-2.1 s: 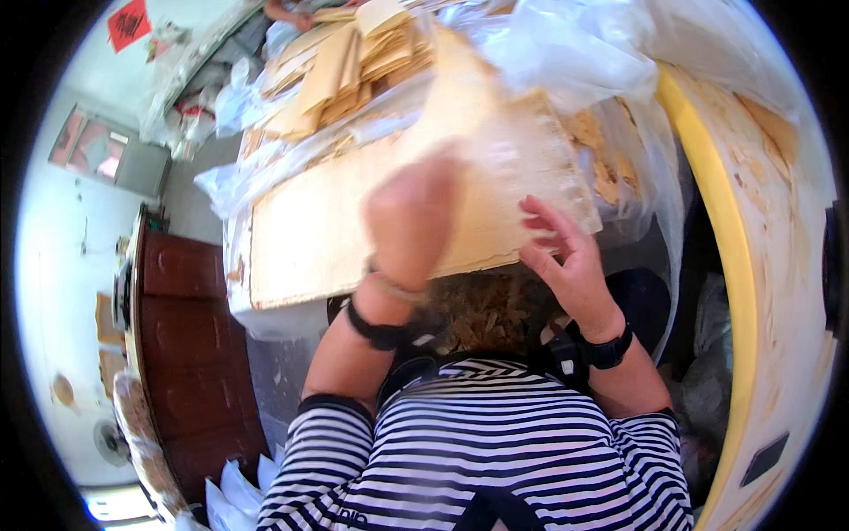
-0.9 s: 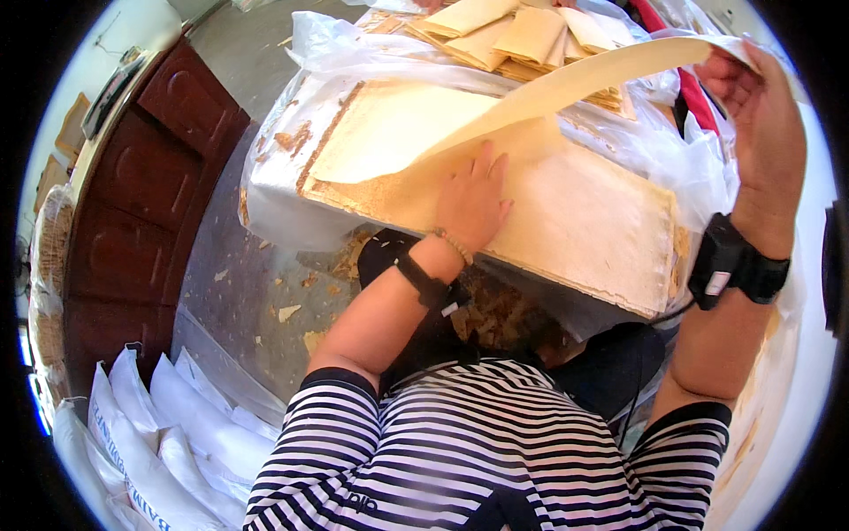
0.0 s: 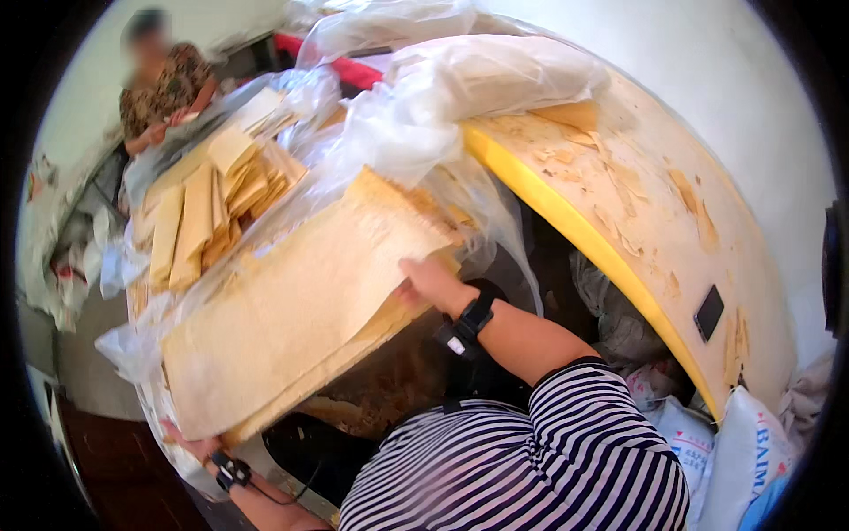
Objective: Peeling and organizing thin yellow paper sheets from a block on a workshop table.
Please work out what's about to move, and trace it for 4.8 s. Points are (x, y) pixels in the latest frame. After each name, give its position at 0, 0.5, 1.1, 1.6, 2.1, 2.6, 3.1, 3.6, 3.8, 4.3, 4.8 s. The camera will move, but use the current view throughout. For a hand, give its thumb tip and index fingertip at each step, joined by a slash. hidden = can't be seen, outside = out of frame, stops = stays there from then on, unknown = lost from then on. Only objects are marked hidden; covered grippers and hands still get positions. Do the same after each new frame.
long pale yellow sheet: (302, 312) (292, 308) (307, 287) stops
square darker yellow sheet: (568, 115) (568, 115) (562, 108) (557, 105) (601, 132) (511, 183) (336, 325) (266, 346) (272, 326) (264, 323) (273, 315)
left hand: (173, 407)/(174, 396) (159, 412)/(153, 406) (281, 322)/(281, 313) (293, 314)/(296, 307) (300, 316)/(301, 310) (368, 306)/(370, 275) (289, 375)/(297, 375) (286, 393)/(289, 392) (304, 365)/(317, 361) (308, 351)/(324, 347) (245, 419)/(249, 411)
right hand: (398, 259)/(395, 278) (526, 138)/(520, 148) (586, 104)/(582, 112) (578, 104)/(579, 110) (637, 138)/(635, 142) (588, 217)/(576, 206) (416, 307)/(408, 302) (307, 261)/(304, 264) (312, 281)/(308, 270) (289, 325)/(267, 299) (297, 326)/(281, 304)

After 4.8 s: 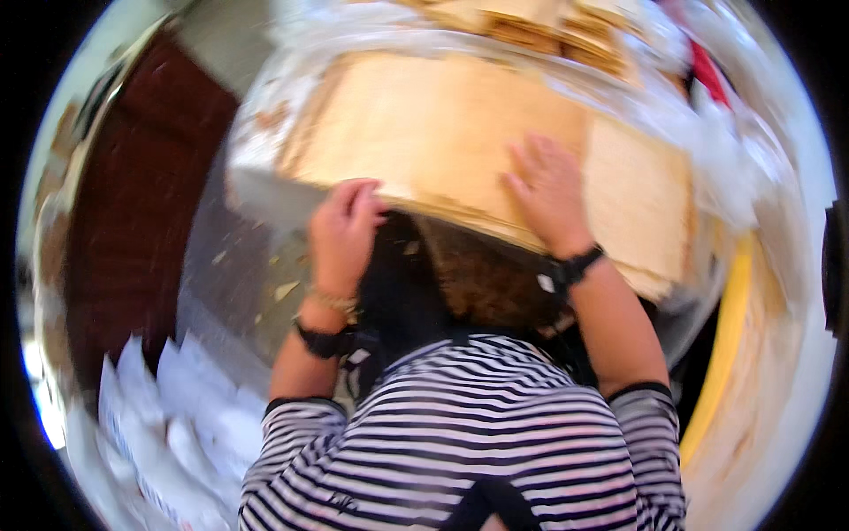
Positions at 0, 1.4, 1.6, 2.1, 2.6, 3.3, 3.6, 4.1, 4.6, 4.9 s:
long pale yellow sheet: (385, 126) (657, 214) (677, 211) (508, 132) (508, 143) (517, 152) (522, 175) (513, 193) (593, 252) (613, 249)
left hand: (378, 190)/(387, 186) (500, 167)/(517, 144) (505, 170)/(521, 150) (433, 97)/(467, 100) (447, 121)/(441, 98) (495, 131)/(492, 98) (381, 140)/(377, 132) (391, 228)/(400, 223) (416, 292)/(441, 267) (487, 224)/(530, 223)
right hand: (507, 175)/(514, 144) (646, 222)/(628, 242) (645, 202)/(625, 225) (507, 191)/(500, 159) (572, 140)/(584, 139) (552, 163)/(553, 161) (596, 177)/(596, 170) (536, 271)/(543, 210) (592, 275)/(590, 255) (598, 285)/(597, 264)

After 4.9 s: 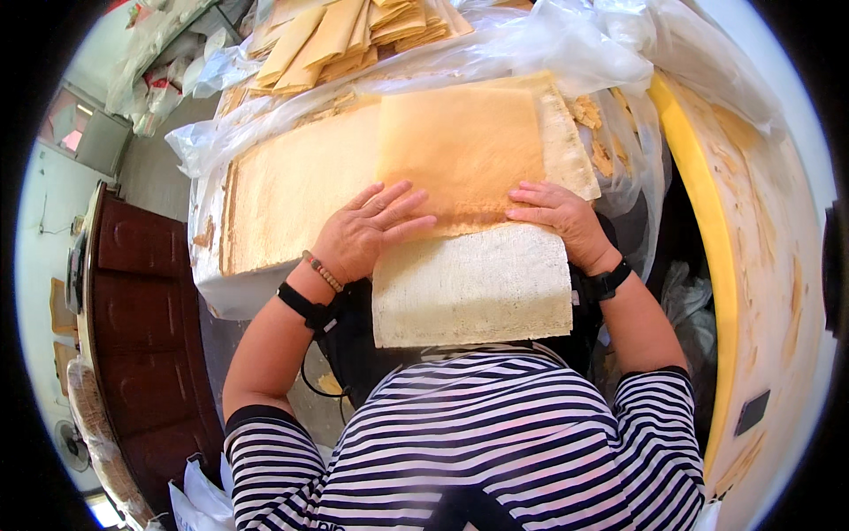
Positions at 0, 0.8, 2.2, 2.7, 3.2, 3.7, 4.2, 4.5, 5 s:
long pale yellow sheet: (464, 192) (455, 146) (462, 187) (450, 176) (455, 173) (450, 176) (443, 151) outside hidden
left hand: (392, 233)/(425, 212) (394, 172)/(391, 187) (391, 228)/(407, 216) (383, 193)/(370, 182) (481, 222)/(465, 164) (445, 212)/(431, 160) (399, 170)/(413, 138) (301, 43)/(298, 22) (406, 97)/(400, 72)
right hand: (528, 231)/(514, 212) (519, 172)/(530, 149) (532, 196)/(524, 185) (517, 155)/(530, 163) (514, 156)/(526, 150) (461, 193)/(463, 148) (490, 155)/(495, 114) (537, 150)/(539, 127) (613, 124)/(597, 114)

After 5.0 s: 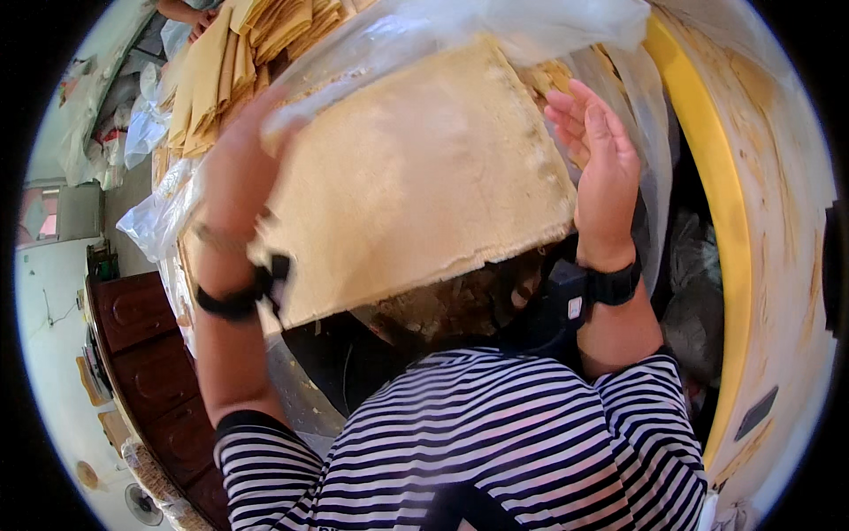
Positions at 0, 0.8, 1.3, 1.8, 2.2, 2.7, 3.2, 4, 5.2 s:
long pale yellow sheet: (398, 186) (344, 183) (340, 178) (341, 177) (338, 176) (333, 180) (322, 193) (303, 200) (349, 154)
left hand: (300, 131)/(284, 98) (502, 233)/(496, 189) (492, 236)/(498, 210) (494, 232)/(494, 217) (494, 195)/(480, 186) (482, 184)/(468, 182) (395, 169)/(404, 166) (393, 158)/(385, 152) (304, 270)/(290, 205)
right hand: (596, 105)/(570, 85) (553, 168)/(556, 179) (527, 228)/(528, 217) (530, 221)/(530, 219) (531, 205)/(525, 200) (515, 197)/(522, 193) (525, 191)/(528, 180) (427, 164)/(427, 133) (392, 283)/(396, 224)

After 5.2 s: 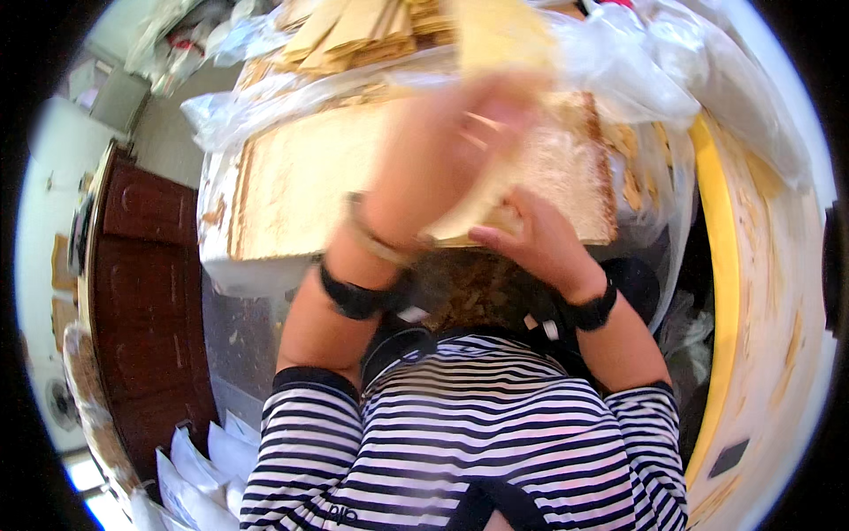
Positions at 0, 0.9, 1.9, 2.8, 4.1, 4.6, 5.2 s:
long pale yellow sheet: (464, 133) (371, 136) (380, 208) (369, 223) (366, 219) (359, 226) (363, 225)
left hand: (512, 135)/(520, 99) (426, 199)/(408, 174) (265, 263)/(272, 260) (262, 275)/(272, 275) (291, 315)/(296, 318) (253, 270)/(269, 264) (233, 247)/(237, 249)
right hand: (483, 226)/(495, 189) (452, 43)/(432, 67) (554, 218)/(543, 254) (365, 210)/(348, 178) stops

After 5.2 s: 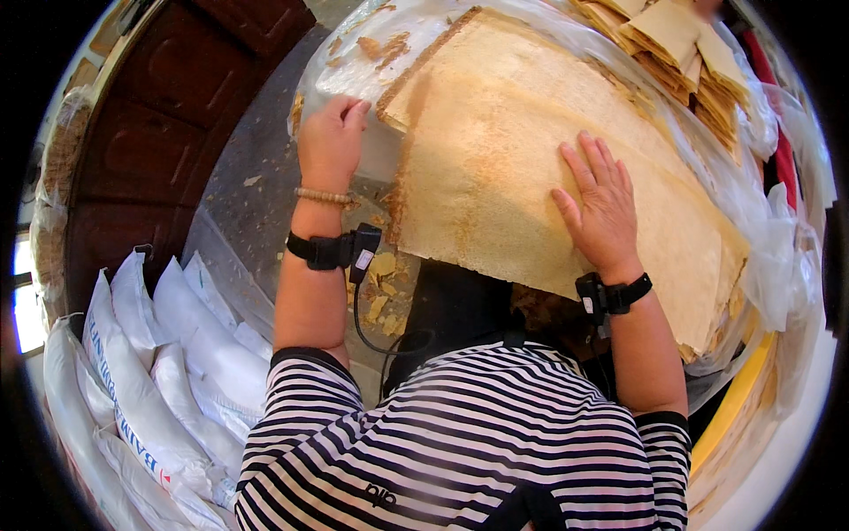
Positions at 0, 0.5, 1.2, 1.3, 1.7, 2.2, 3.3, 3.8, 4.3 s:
long pale yellow sheet: (541, 196) (543, 197) (541, 192) (541, 192) (551, 194) (594, 214) (595, 170) stops
left hand: (369, 101)/(368, 106) (425, 98)/(408, 97) (391, 69)/(387, 64) (384, 65)/(381, 58) (403, 107)/(403, 101) (383, 133)/(388, 137) (557, 141)/(563, 120) (572, 140)/(569, 120) (573, 141)/(566, 118)

